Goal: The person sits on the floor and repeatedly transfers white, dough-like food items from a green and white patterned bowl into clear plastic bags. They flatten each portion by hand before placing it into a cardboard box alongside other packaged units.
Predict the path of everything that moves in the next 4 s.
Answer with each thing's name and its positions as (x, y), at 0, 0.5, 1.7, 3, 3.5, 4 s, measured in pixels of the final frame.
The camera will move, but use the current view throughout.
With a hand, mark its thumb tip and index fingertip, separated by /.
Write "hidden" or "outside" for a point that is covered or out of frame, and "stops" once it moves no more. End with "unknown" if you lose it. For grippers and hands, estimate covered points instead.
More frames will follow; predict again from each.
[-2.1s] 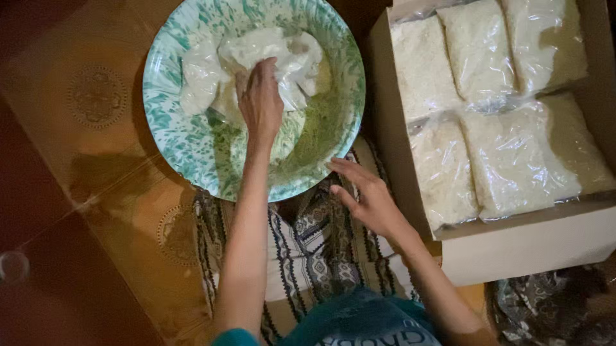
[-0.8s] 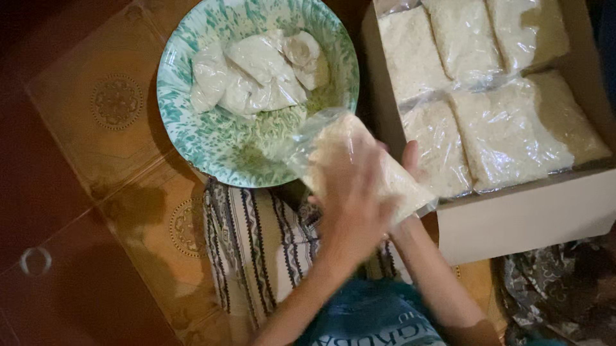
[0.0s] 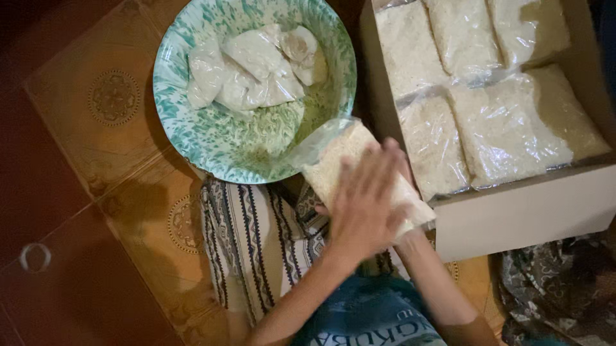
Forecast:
clear plastic bag of white dough: (361, 180) (367, 193) (401, 193) (504, 162) (525, 159) (527, 177)
left hand: (409, 201)/(397, 152) (393, 187)/(380, 139) (413, 175)/(408, 126) (534, 245)/(566, 187) (542, 238)/(567, 181) (501, 112)/(480, 100)
right hand: (414, 160)/(360, 148) (399, 168)/(373, 150) (460, 163)/(408, 143) (559, 164)/(498, 155) (602, 156)/(534, 130) outside/(536, 127)

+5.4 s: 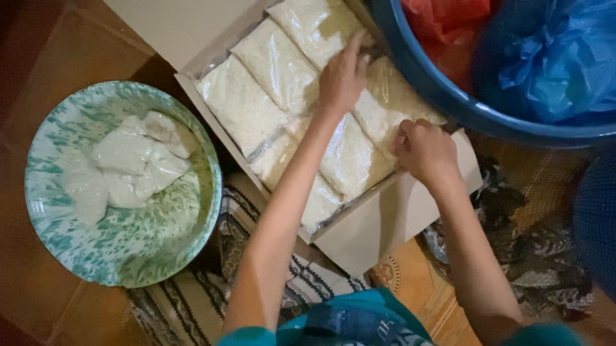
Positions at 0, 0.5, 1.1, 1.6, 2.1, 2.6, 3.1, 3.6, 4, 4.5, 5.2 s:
clear plastic bag of white dough: (399, 106) (395, 104) (367, 124) stops
clear plastic bag of white dough: (160, 174) (160, 174) (160, 174) (160, 174) (165, 179) (85, 261) (176, 261) (188, 279) (194, 276) (218, 264) (216, 265)
left hand: (365, 60)/(360, 33) (404, 131)/(389, 96) (269, 198)/(274, 187) (170, 251)/(175, 249) (153, 265)/(164, 253) (147, 240)/(124, 222) (186, 238)/(199, 223) (242, 270)/(245, 252) (207, 262)/(155, 234) (238, 248)/(188, 221) (283, 269)/(246, 226)
right hand: (400, 139)/(402, 137) (404, 152)/(399, 144) (264, 187)/(279, 191) (199, 168)/(216, 161) (203, 159)/(209, 153) (147, 201)/(162, 203) (199, 181)/(206, 178) (209, 195)/(154, 223) (236, 180)/(170, 192) (247, 187)/(195, 189) (230, 194)/(188, 197)

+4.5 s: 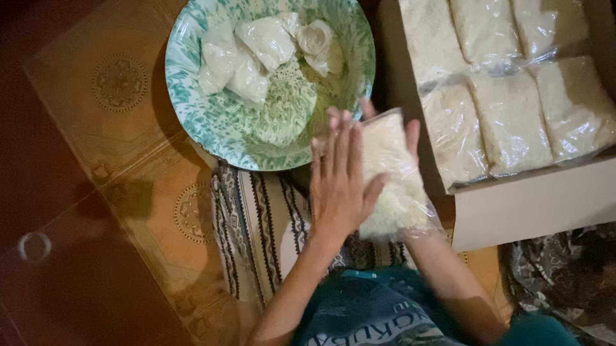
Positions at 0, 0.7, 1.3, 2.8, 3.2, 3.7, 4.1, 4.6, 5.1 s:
clear plastic bag of white dough: (390, 178) (392, 177) (387, 189) (410, 181) (432, 137) (470, 52) (432, 43) (427, 32) (429, 36)
left hand: (393, 176)/(359, 128) (428, 214)/(410, 158) (435, 202)/(426, 148) (417, 153)/(410, 102) (458, 195)/(465, 142) (408, 136)/(400, 89) (407, 152)/(394, 106) (407, 159)/(397, 111) (381, 168)/(375, 129)
right hand: (417, 123)/(364, 104) (411, 120)/(367, 105) (416, 140)/(351, 125) (449, 139)/(388, 132) (478, 126)/(438, 115) (527, 35)/(462, 27) (487, 52)/(433, 70) (441, 51)/(450, 54) (404, 43)/(411, 13)

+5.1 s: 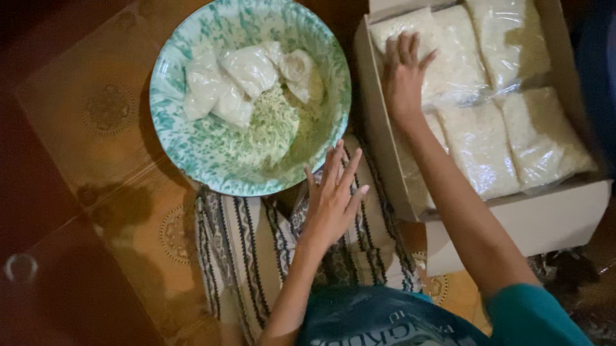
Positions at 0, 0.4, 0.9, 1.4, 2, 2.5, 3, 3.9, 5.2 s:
clear plastic bag of white dough: (302, 75) (302, 75) (302, 75) (298, 76) (294, 117) (325, 148) (355, 192) (376, 193) (406, 202)
left hand: (365, 187)/(357, 150) (349, 193)/(345, 166) (342, 169)/(336, 141) (305, 101)/(305, 92) (286, 110)/(285, 103) (354, 185)/(362, 156) (355, 179)/(334, 140) (389, 199)/(376, 149) (370, 158)/(372, 158)
right hand: (387, 62)/(392, 35) (392, 53)/(386, 36) (363, 81)/(381, 47) (341, 113)/(357, 63) (350, 114)/(356, 95) (354, 132)/(314, 131) (379, 159)/(342, 155) (409, 156)/(359, 145) (438, 160)/(373, 156)

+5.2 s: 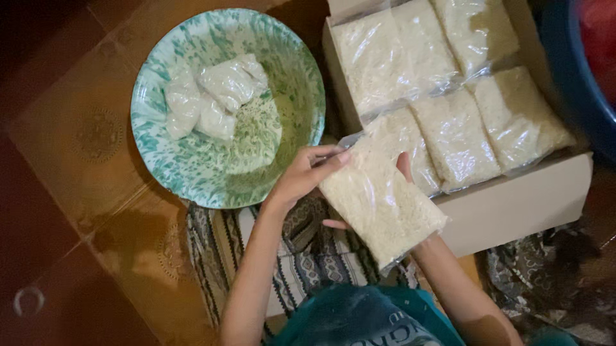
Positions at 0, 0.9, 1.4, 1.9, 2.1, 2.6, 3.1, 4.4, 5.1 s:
clear plastic bag of white dough: (381, 197) (435, 43) (419, 52) (414, 51) (416, 48) (421, 55) stops
clear plastic bag of white dough: (233, 82) (233, 82) (233, 82) (233, 82) (233, 82) (233, 82) (234, 88) (341, 193) (361, 211)
left hand: (346, 157)/(350, 156) outside (435, 66)/(430, 15) (405, 93)/(415, 55) (391, 104)/(401, 74) (242, 119)/(235, 116) (229, 100)/(229, 105) (366, 195)/(329, 144) (359, 185)/(332, 143)
right hand: (412, 153)/(349, 155) (447, 68)/(452, 77) (454, 80)/(468, 67) (415, 99)/(438, 74) (411, 106)/(434, 79) (293, 173)/(291, 155) (290, 175)/(293, 165) (367, 148)/(324, 137) (387, 166)/(349, 148)

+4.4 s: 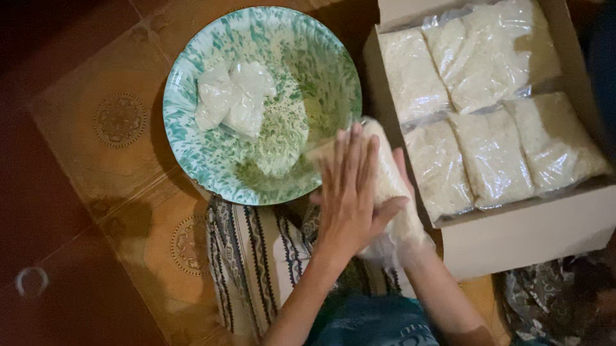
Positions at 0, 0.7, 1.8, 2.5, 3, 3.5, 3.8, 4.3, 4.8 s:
clear plastic bag of white dough: (380, 192) (395, 212) (401, 198) (400, 206) (390, 221) (421, 178) (463, 155) (532, 42) (517, 49)
left hand: (407, 197)/(374, 141) (398, 187)/(373, 141) (410, 199)/(400, 149) (410, 200)/(413, 154) (406, 166)/(391, 162) (394, 108)/(386, 115) (448, 124)/(442, 96) (511, 32)/outside (423, 127)/(433, 98)
right hand: (406, 150)/(363, 135) (422, 171)/(384, 149) (431, 156)/(390, 133) (437, 166)/(399, 145) (425, 173)/(378, 167) (515, 171)/(434, 157) (516, 170)/(482, 165) (531, 68)/(525, 69) (502, 124)/(526, 102)

